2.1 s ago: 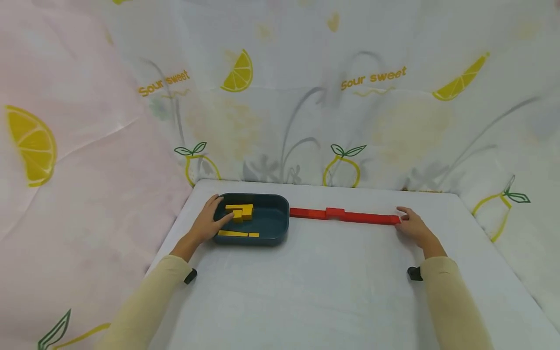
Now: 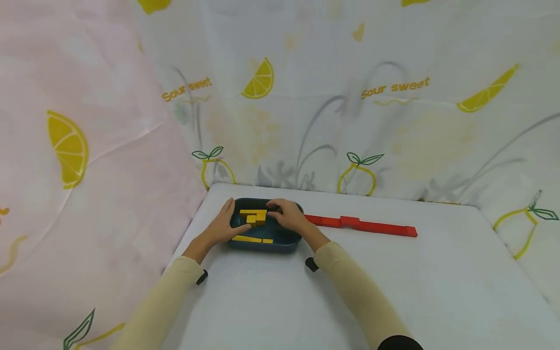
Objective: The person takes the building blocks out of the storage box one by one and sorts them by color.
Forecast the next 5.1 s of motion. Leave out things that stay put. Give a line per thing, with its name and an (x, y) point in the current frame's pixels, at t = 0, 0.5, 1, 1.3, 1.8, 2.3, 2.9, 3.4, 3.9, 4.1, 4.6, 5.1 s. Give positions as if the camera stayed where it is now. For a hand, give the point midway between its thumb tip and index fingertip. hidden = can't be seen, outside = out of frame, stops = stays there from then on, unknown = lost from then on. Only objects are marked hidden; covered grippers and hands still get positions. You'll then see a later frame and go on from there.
long yellow block: (253, 211) (253, 214) (256, 215) (258, 214) (259, 215) (261, 213) (261, 215) (261, 208) (279, 197) (300, 198) (327, 225) (318, 239)
right hand: (262, 211) (256, 214) (259, 216) (258, 214) (260, 217) (258, 210) (256, 215) (257, 208) (280, 196) (298, 197) (326, 224) (318, 238)

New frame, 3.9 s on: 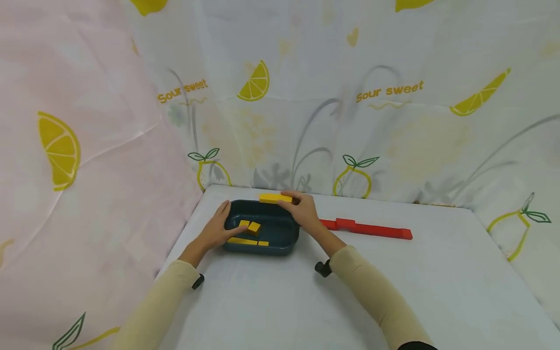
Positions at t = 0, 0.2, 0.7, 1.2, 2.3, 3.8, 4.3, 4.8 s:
long yellow block: (275, 198) (295, 200) (322, 227) (314, 241) stops
right hand: (275, 198) (294, 199) (321, 226) (313, 240) (311, 245) stops

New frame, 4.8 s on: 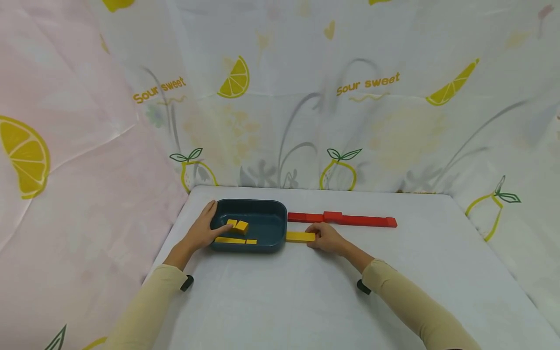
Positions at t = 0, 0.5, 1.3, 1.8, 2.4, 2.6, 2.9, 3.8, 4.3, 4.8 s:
right hand: (302, 240) (302, 239) (300, 237) (275, 224) (233, 235) (228, 240) stops

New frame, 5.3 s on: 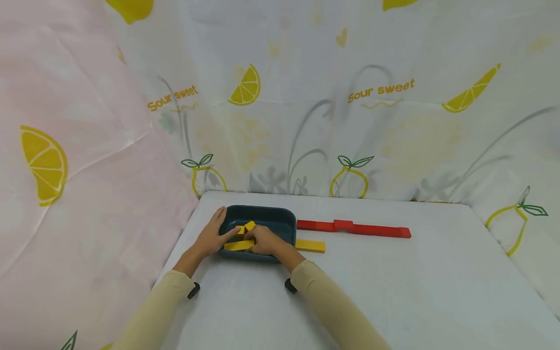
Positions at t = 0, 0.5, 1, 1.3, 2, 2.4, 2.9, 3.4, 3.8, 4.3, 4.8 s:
long yellow block: (239, 245) (238, 242) (241, 235) (244, 229) (268, 223) (286, 224) (301, 228) (316, 230) (329, 236) (340, 240) (340, 247)
right hand: (239, 249) (237, 244) (239, 237) (243, 232) (267, 227) (286, 227) (301, 231) (317, 234) (329, 239) (341, 243) (341, 250)

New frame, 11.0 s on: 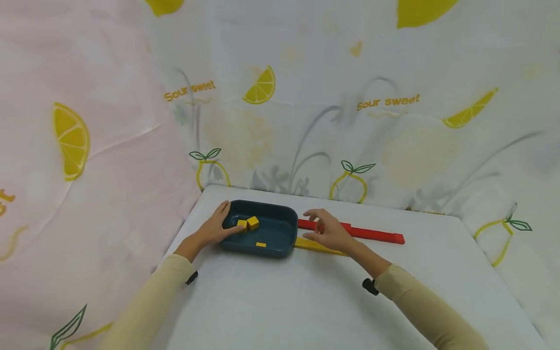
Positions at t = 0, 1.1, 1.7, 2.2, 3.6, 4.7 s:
right hand: (299, 226) (244, 226) (245, 231) (247, 232) (247, 228) (247, 223)

